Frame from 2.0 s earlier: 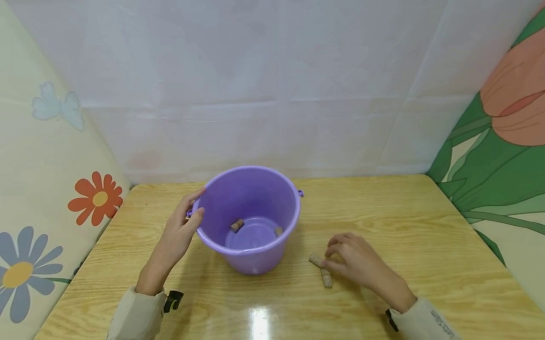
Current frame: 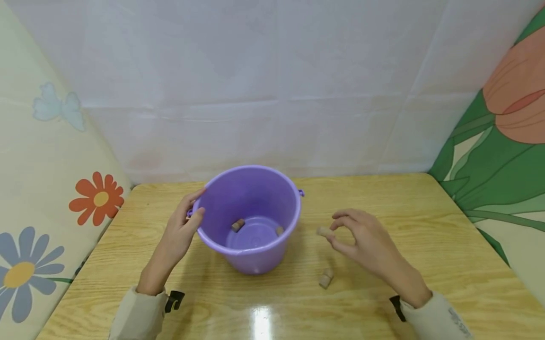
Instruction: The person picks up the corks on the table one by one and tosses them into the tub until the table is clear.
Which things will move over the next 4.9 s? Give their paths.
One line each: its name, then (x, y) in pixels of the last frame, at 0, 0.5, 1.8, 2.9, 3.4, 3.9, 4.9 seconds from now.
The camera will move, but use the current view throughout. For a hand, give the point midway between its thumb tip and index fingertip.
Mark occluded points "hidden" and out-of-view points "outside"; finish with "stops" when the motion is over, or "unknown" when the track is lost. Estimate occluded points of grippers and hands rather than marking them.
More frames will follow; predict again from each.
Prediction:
light tan cork: (325, 232) (318, 217) (271, 236) (242, 246) stops
right hand: (334, 237) (326, 219) (292, 214) (316, 222) (324, 235) (328, 248) (330, 282)

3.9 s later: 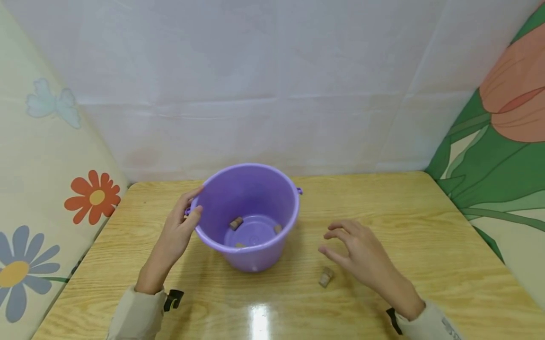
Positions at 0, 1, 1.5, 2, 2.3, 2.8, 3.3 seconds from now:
tan cork: (325, 278) (327, 275) (326, 275) (325, 261) (322, 248) (316, 215) (293, 208)
right hand: (326, 246) (328, 280) (328, 280) (328, 266) (323, 252) (318, 217) (295, 210)

